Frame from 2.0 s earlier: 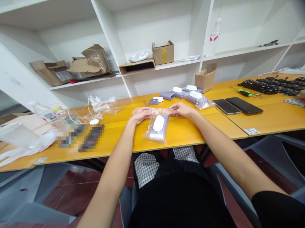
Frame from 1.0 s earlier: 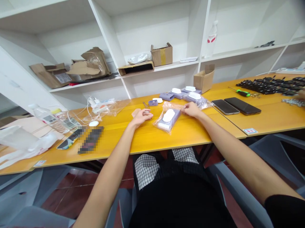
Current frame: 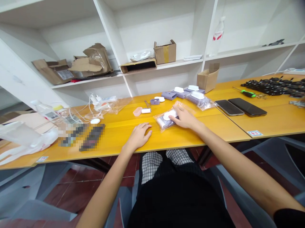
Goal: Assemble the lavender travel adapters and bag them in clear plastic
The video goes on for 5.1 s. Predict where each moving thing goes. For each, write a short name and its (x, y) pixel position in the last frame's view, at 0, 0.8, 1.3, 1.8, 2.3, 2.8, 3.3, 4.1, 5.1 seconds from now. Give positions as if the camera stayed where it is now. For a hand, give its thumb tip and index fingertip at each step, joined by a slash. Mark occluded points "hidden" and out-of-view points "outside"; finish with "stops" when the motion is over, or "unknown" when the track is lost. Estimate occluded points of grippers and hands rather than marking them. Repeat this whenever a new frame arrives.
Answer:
lavender adapter in clear plastic bag: (170, 118) (164, 120) (166, 120) (164, 120) (163, 120) (163, 121) (163, 121) (163, 121) (190, 107)
left hand: (151, 132)/(152, 128) (151, 132)/(153, 129) (151, 132)/(153, 129) (152, 132)/(152, 129) (150, 131)/(151, 128) (148, 131)/(149, 129) (142, 129)/(145, 124) (146, 131)/(146, 124) (156, 136)/(158, 130)
right hand: (169, 116)/(170, 107) (172, 116)/(170, 110) (179, 104)/(175, 104) (175, 116)/(170, 111) (174, 119)/(168, 113) (176, 121)/(170, 115) (187, 120)/(184, 114) (191, 127)/(189, 119) (190, 118)/(185, 112)

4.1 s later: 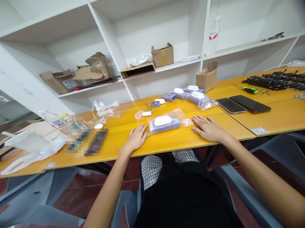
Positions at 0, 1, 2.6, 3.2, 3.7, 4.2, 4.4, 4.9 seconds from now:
lavender adapter in clear plastic bag: (164, 123) (190, 107) (188, 110) (188, 110) (188, 112) (190, 107) (188, 104) (181, 100)
lavender adapter body: (169, 97) (169, 97) (161, 103) (157, 119) stops
left hand: (147, 133)/(147, 127) (157, 138)/(159, 132) stops
right hand: (192, 128)/(190, 119) (191, 119)/(186, 113) (162, 109)/(162, 106) (162, 123)/(162, 121) (192, 115)/(191, 111) (196, 112)/(195, 106) (189, 110)/(192, 105) (181, 113)/(180, 103)

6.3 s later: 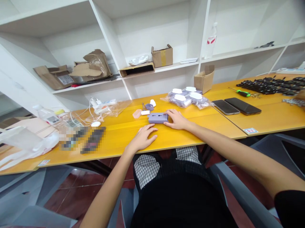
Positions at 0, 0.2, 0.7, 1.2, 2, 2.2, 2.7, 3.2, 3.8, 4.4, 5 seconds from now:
lavender adapter body: (158, 118) (159, 117) (161, 119) (162, 121) (162, 118) (162, 118) (162, 118) (162, 119) (172, 112) (176, 117) (174, 124)
left hand: (156, 136)/(158, 131) (156, 136)/(157, 130) (156, 136)/(157, 130) (156, 136)/(156, 130) (154, 131)/(152, 124) (150, 126)/(146, 121) (140, 117)/(139, 111) (138, 115)/(137, 112) (142, 120)/(142, 113) (148, 120)/(150, 115) (146, 120)/(149, 117)
right hand: (164, 123)/(163, 116) (165, 122)/(164, 115) (168, 124)/(166, 116) (170, 125)/(168, 116) (177, 121)/(175, 115) (176, 121)/(174, 114) (174, 115)/(171, 111) (170, 115)/(167, 113) (176, 108)/(174, 101) (171, 121)/(168, 110) (174, 134)/(166, 121)

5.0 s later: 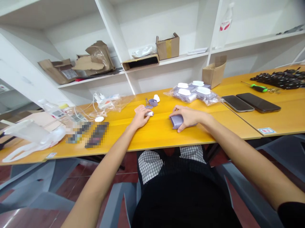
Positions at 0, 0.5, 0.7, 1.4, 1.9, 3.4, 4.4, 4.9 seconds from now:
lavender adapter body: (178, 121) (185, 119) (180, 124) (172, 117) (171, 113) (166, 115) (170, 114) (171, 116)
small white insert: (150, 113) (161, 118) (158, 119) (154, 115) (155, 114) (155, 115) (159, 114) (159, 116)
left hand: (149, 116)/(152, 113) (162, 121)/(165, 116) (160, 122)/(163, 113) (157, 119)/(158, 110) (157, 119)/(155, 108) (157, 117)/(155, 110) (162, 113)/(158, 113) (162, 124)/(160, 115)
right hand: (178, 131)/(169, 117) (174, 114)/(171, 111) (174, 113)/(172, 111) (174, 122)/(164, 111) (171, 121)/(164, 106) (166, 123)/(160, 109) (169, 122)/(165, 108) (170, 123)/(165, 109)

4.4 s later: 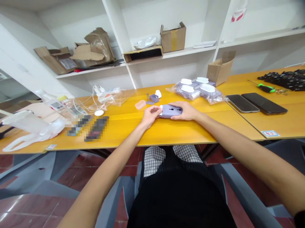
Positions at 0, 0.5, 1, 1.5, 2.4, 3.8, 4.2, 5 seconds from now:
left hand: (164, 110)/(160, 110) (163, 121)/(162, 112) (164, 124)/(164, 113) (165, 119)/(164, 110) stops

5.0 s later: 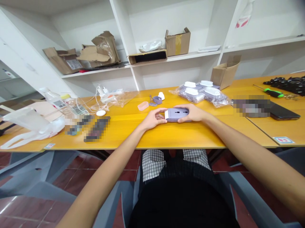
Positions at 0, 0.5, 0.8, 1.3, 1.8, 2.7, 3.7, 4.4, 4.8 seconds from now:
translucent pink cap: (143, 106) (143, 106) (143, 106) (143, 106) (143, 106) (143, 106) (156, 110) (156, 114) (157, 114)
left hand: (168, 123)/(168, 110) (168, 116)/(163, 100) (168, 116)/(167, 108) (168, 117)/(160, 123) (164, 115)/(160, 120) (143, 111)/(139, 102) (155, 115)/(154, 116) (157, 121)/(157, 119) (161, 122)/(159, 106)
right hand: (178, 122)/(173, 107) (177, 118)/(174, 105) (177, 117)/(173, 105) (178, 119)/(174, 106) (178, 122)/(173, 108) (177, 113)/(174, 109) (179, 116)/(176, 110) stops

